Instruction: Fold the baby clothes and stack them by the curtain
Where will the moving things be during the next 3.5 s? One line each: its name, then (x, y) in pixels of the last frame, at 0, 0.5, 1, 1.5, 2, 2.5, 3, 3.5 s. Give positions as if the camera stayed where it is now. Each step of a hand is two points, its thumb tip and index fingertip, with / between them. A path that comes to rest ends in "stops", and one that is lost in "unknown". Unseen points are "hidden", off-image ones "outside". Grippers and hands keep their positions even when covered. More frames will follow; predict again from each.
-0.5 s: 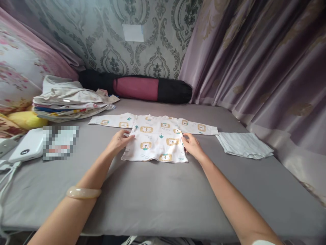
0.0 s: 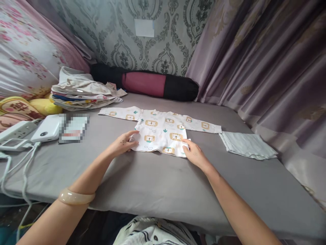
left hand: (140, 143)/(140, 133) (141, 138)/(137, 140) (162, 132)/(163, 127) (161, 120)/(158, 115) (161, 115)/(158, 111) (159, 117)/(156, 111) (157, 138)/(157, 129) (152, 146)/(151, 131)
right hand: (185, 147)/(181, 140) (188, 146)/(184, 149) (165, 134)/(166, 127) (167, 122)/(169, 117) (167, 116)/(172, 112) (167, 119)/(171, 114) (158, 141)/(161, 131) (166, 160)/(153, 155)

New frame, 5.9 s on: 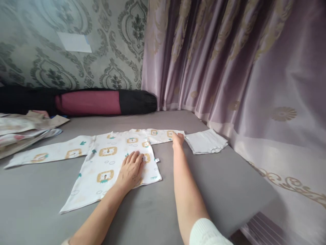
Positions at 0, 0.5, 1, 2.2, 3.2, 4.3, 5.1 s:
left hand: (142, 162)/(143, 156) (143, 146)/(145, 144) (150, 143)/(148, 135) (131, 135)/(128, 132) (104, 135)/(110, 135) (108, 140)/(107, 136) (110, 143)/(109, 136)
right hand: (173, 135)/(177, 133) (170, 129)/(173, 125) (171, 118)/(172, 113) (152, 120)/(151, 115) (118, 149)/(116, 137) (148, 143)/(145, 137) (115, 142)/(118, 134)

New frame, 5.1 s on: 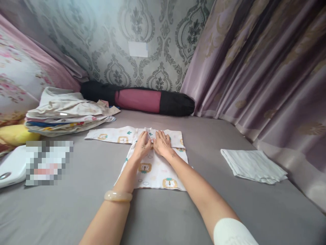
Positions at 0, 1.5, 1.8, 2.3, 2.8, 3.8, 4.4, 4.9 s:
left hand: (149, 139)/(148, 132) (152, 144)/(153, 137) (152, 145)/(153, 138) (153, 144)/(154, 138) (152, 145)/(154, 139) (141, 136)/(143, 132) (147, 143)/(150, 135) (146, 147)/(152, 140)
right hand: (154, 139)/(156, 132) (168, 138)/(174, 132) (173, 137)/(178, 133) (172, 136)/(176, 131) (156, 137)/(158, 131) (144, 133)/(147, 128) (152, 136)/(155, 130) (165, 137)/(170, 131)

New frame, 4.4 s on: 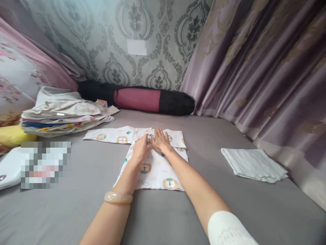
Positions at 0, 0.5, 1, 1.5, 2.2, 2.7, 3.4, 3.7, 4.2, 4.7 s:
left hand: (146, 143)/(149, 134) (146, 147)/(151, 140) (147, 146)/(151, 138) (137, 134)/(140, 130) (119, 134)/(121, 130) unknown
right hand: (152, 136)/(155, 130) (165, 137)/(169, 130) (171, 137)/(178, 132) (154, 143)/(156, 135) (142, 134)/(146, 129) (143, 131)/(146, 127) (142, 132)/(146, 128) (123, 138)/(120, 135) (105, 142)/(100, 139) (136, 131)/(134, 131)

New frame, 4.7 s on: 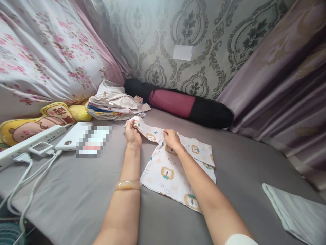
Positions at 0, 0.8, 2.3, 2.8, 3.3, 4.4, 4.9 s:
left hand: (126, 121)/(135, 120) (150, 114)/(158, 111) (160, 143)/(158, 133) (160, 142)/(160, 137) (158, 144)/(160, 139) (176, 139)/(173, 133) (173, 139)/(171, 132)
right hand: (165, 133)/(161, 132) (169, 133)/(166, 131) (195, 147)/(195, 144) (199, 149)/(199, 144) (202, 150)/(203, 143) (184, 151)/(184, 143) (184, 150)/(184, 143)

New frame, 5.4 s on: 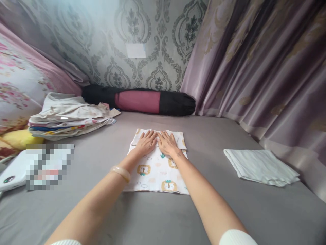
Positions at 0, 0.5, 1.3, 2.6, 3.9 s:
left hand: (156, 140)/(157, 133) (155, 139)/(153, 132) (153, 139)/(152, 133) (148, 136)/(146, 132) (153, 196)/(159, 178)
right hand: (159, 140)/(158, 133) (159, 140)/(160, 132) (165, 138)/(164, 134) (168, 138)/(172, 131) (160, 192)/(156, 173)

